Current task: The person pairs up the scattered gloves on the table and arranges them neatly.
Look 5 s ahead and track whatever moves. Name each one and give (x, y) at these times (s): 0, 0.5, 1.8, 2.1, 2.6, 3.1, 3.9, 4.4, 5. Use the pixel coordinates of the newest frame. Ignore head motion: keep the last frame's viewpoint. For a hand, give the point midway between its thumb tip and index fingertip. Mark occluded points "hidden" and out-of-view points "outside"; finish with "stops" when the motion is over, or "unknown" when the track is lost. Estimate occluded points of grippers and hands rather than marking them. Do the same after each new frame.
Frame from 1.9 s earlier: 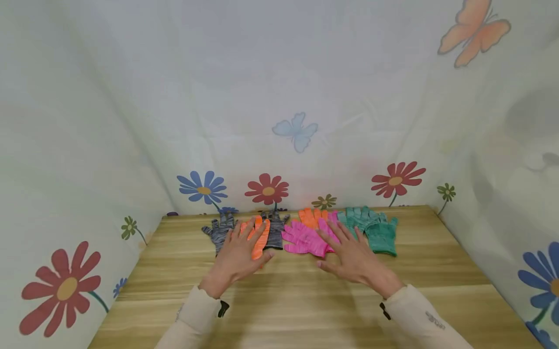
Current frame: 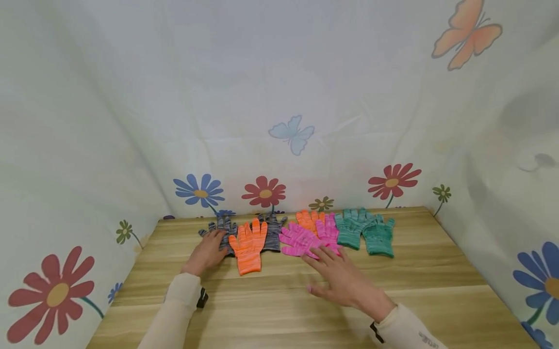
grey knit glove: (222, 234) (221, 233) (220, 233) (218, 233) (220, 224) (239, 226) (276, 242) (294, 268) (299, 289)
left hand: (224, 238) (224, 241) (217, 239) (213, 233) (216, 224) (233, 225) (271, 246) (287, 266) (294, 292)
right hand: (297, 268) (297, 274) (299, 275) (298, 274) (295, 268) (296, 261) (301, 251) (303, 261) (303, 280)

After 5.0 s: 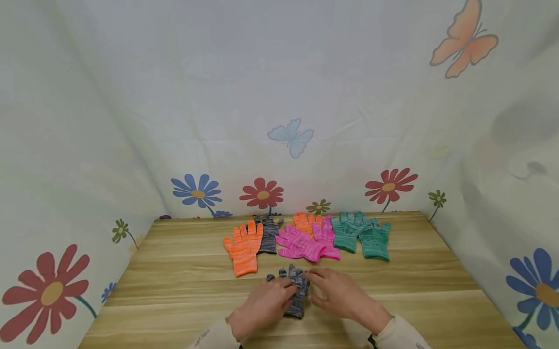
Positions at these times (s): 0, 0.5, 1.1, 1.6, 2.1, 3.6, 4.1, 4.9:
grey knit glove: (295, 292) (297, 302) (298, 298) (297, 294) (309, 304) stops
left hand: (290, 295) (287, 308) (291, 320) (294, 333) (298, 333) (302, 340) stops
right hand: (299, 283) (299, 297) (303, 309) (305, 309) (306, 308) (268, 237) (263, 240) (262, 241)

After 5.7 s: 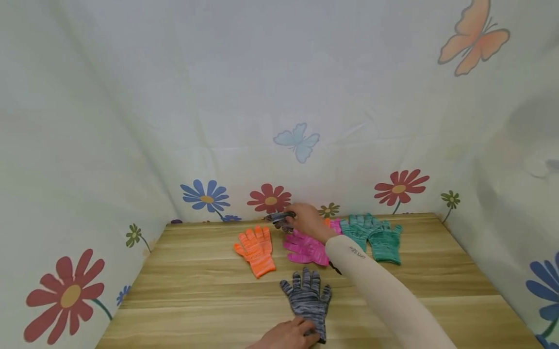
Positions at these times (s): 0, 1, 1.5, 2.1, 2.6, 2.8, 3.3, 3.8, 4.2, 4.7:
grey knit glove: (307, 304) (307, 304) (307, 304) (307, 304) (307, 304) (307, 304) (307, 304) (307, 304) (307, 304) (304, 321)
grey knit glove: (280, 219) (307, 226) (305, 265) (306, 288) (304, 291) (303, 293) (305, 296) (309, 299) stops
left hand: (312, 346) (311, 348) (312, 348) outside outside outside outside (299, 322) (298, 323) (299, 311)
right hand: (279, 215) (306, 224) (305, 262) (307, 294) (305, 295) (304, 299) (308, 311) (314, 317) (312, 312) (313, 306)

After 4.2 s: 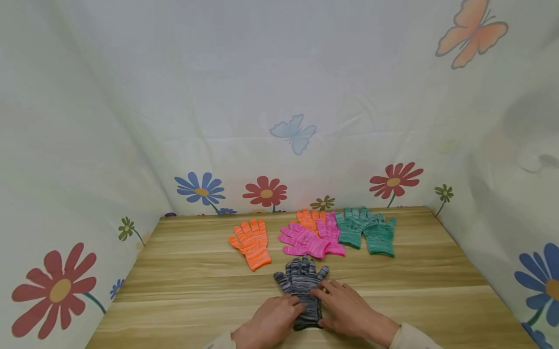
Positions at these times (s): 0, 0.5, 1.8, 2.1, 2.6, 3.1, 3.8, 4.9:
grey knit glove: (307, 324) (307, 320) (303, 315) (304, 314) (304, 315) (305, 314) (302, 315) (256, 327)
grey knit glove: (304, 291) (305, 292) (304, 293) (304, 293) (303, 294) (303, 294) (301, 296) (258, 304)
left hand: (294, 315) (295, 304) (299, 295) (299, 300) (300, 303) (301, 302) (298, 303) (256, 312)
right hand: (308, 304) (309, 298) (309, 295) (311, 294) (310, 302) (311, 298) (311, 283) (307, 284)

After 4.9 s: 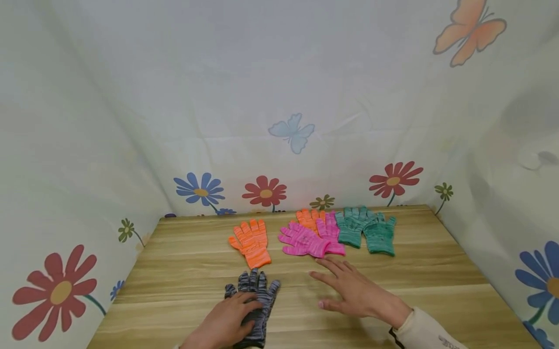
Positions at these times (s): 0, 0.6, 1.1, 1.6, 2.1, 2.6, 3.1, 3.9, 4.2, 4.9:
grey knit glove: (255, 327) (222, 320) (212, 319) (205, 324) stops
grey knit glove: (257, 304) (227, 297) (220, 292) (210, 297) stops
orange knit glove: (252, 243) (252, 243) (252, 243) (252, 243) (252, 243) (256, 246) (259, 244) (271, 248) (280, 258) (292, 284)
left hand: (255, 312) (224, 304) (218, 295) (237, 264) (252, 245) (255, 241) (258, 245) (268, 242) (276, 253) (287, 285)
right hand: (306, 284) (312, 285) (315, 284) (315, 279) (317, 272) stops

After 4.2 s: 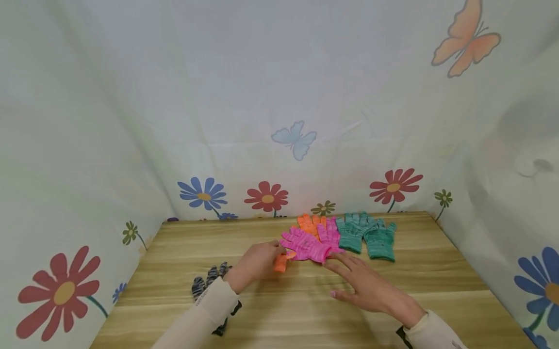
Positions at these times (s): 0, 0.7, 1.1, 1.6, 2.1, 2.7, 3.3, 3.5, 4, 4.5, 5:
orange knit glove: (281, 262) (293, 287) (294, 292) stops
left hand: (278, 256) (288, 289) (291, 292) (291, 304) (292, 320) (298, 332) (299, 334) stops

